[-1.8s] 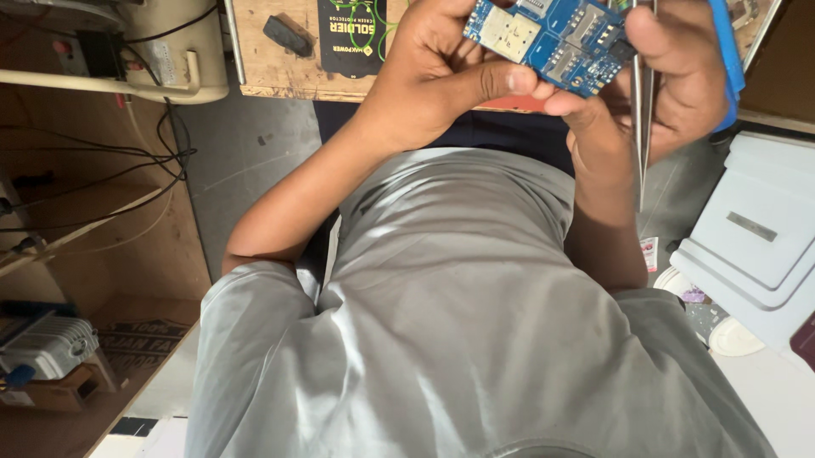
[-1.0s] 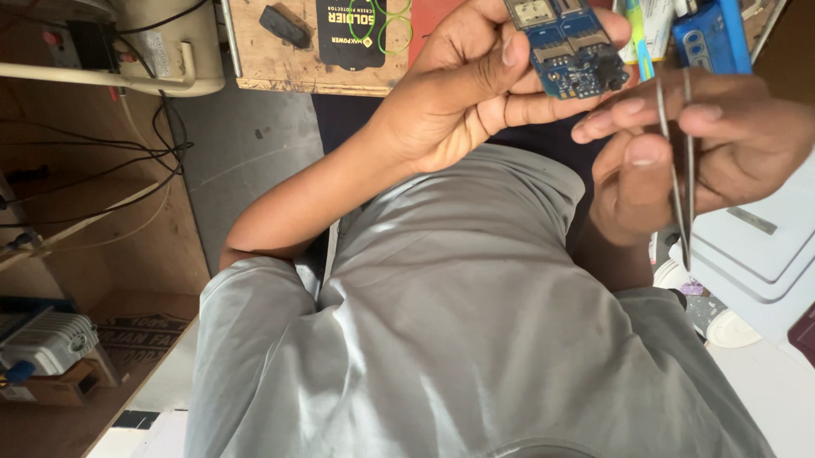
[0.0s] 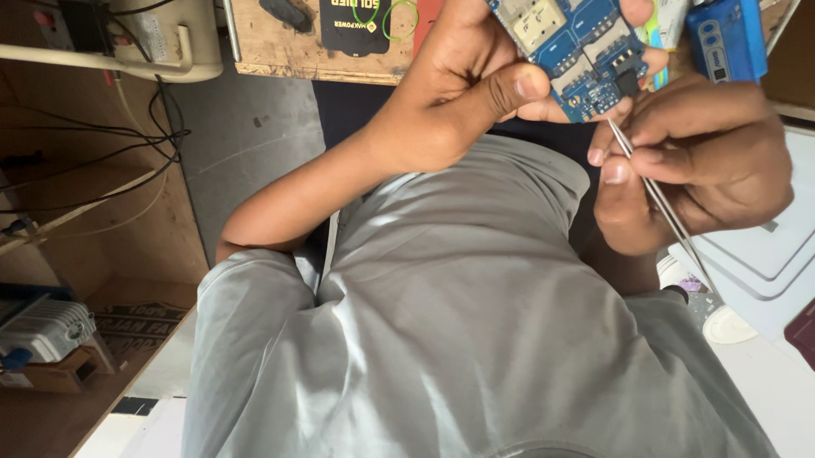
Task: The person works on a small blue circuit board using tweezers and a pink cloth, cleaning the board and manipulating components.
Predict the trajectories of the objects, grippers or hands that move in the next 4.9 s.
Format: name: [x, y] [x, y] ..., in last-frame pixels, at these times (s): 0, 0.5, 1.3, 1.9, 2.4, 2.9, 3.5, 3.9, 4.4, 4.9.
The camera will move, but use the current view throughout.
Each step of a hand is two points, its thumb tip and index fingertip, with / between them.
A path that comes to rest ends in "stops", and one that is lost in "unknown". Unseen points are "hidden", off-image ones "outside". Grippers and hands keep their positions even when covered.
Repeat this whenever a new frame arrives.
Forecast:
small blue circuit board: [563, 38] [556, 43] [555, 55] [564, 70] [568, 81] [567, 79] [562, 74] [563, 67] [520, 25] [489, 10]
metal tweezers: [660, 204] [656, 204] [669, 203] [686, 199] [687, 198] [682, 189] [678, 186] [679, 189] [646, 139] [633, 72]
left hand: [539, 68]/outside [532, 82]/outside [533, 93]/[545, 15] [533, 104]/[567, 18] [535, 107]/[574, 25] [532, 108]/[572, 36] [533, 96]/[576, 20] [528, 94]/[558, 36] [497, 52]/[494, 36] [479, 25]/[461, 16]
right hand: [613, 146]/[642, 147] [603, 151]/[645, 134] [599, 159]/[633, 141] [596, 186]/[617, 157] [599, 190]/[611, 157] [593, 179]/[608, 153] [595, 178]/[604, 152] [583, 161]/[607, 147] [579, 105]/[583, 97] [551, 72]/[566, 59]

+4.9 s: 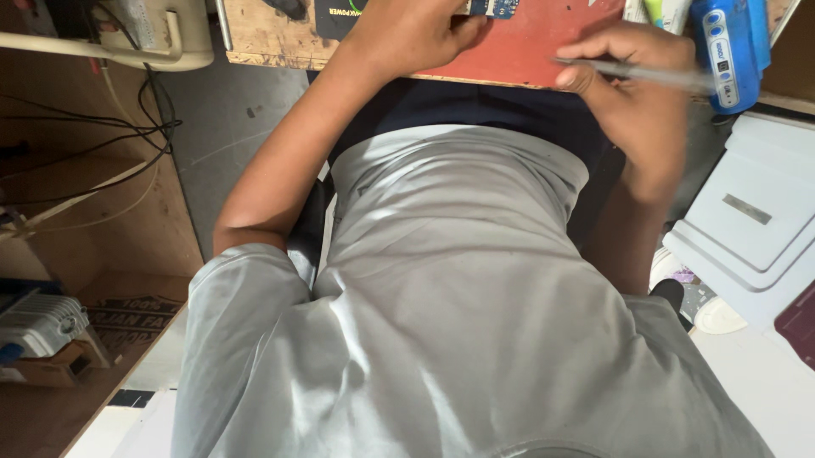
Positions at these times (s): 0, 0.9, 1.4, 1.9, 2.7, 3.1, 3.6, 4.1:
metal tweezers: [637, 71] [625, 10] hidden hidden hidden hidden hidden hidden
small white-tipped tube: hidden hidden hidden outside outside [561, 0] [552, 16] [545, 24]
right hand: [555, 70]/[570, 57] outside/[645, 1] unknown

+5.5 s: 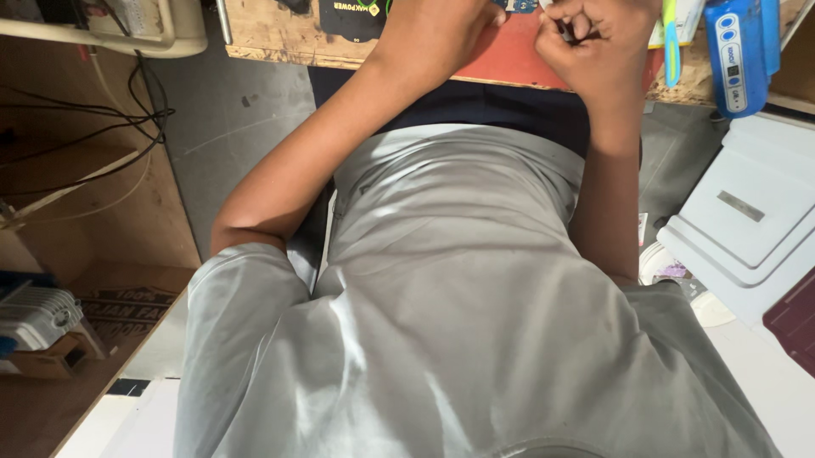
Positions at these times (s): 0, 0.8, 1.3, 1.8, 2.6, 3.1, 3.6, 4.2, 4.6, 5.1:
metal tweezers: hidden hidden hidden hidden [655, 32] [669, 33] [636, 10] [613, 33] [615, 36] [608, 36]
small white-tipped tube: [558, 18] [559, 18] [559, 18] [649, 21] hidden hidden hidden hidden hidden hidden
right hand: [564, 24]/[559, 24] [563, 24]/[564, 26] [557, 22]/[559, 25] outside/[658, 4] outside/[679, 10] [703, 14]/[668, 27] [579, 6]/[607, 7] [565, 8]/[591, 20] [568, 15]/[591, 20] [566, 15]/[591, 20]

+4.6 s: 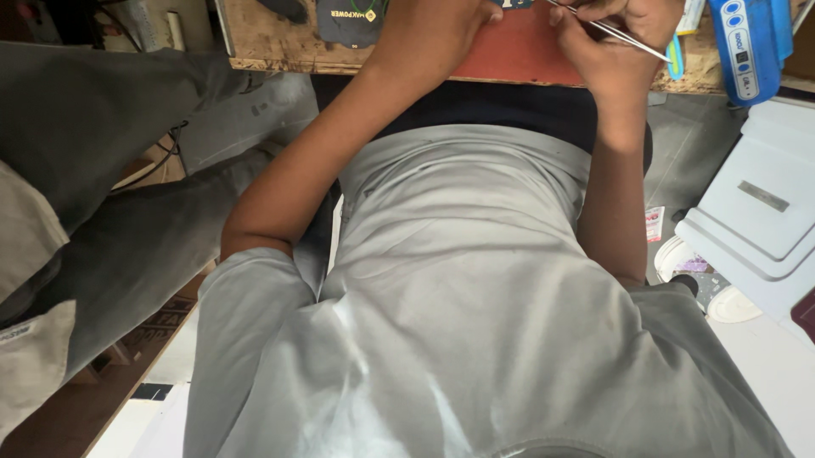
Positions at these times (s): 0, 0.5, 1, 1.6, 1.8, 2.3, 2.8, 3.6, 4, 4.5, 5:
small blue circuit board: [512, 3] [510, 3] outside outside outside outside outside outside outside outside outside
metal tweezers: [609, 29] [601, 29] [602, 29] [604, 35] [607, 35] [594, 37] [604, 39] [626, 22] [621, 20] [618, 36] [609, 54]
right hand: [561, 11]/[584, 15] [559, 11]/[584, 14] [558, 11]/[587, 19] [559, 12]/[591, 22] [558, 15]/[593, 24] [550, 17]/[586, 27] [555, 29]/[592, 30] [575, 10]/[609, 9] [572, 6]/[607, 7] [569, 22]/[597, 24] [563, 40]/[594, 44]

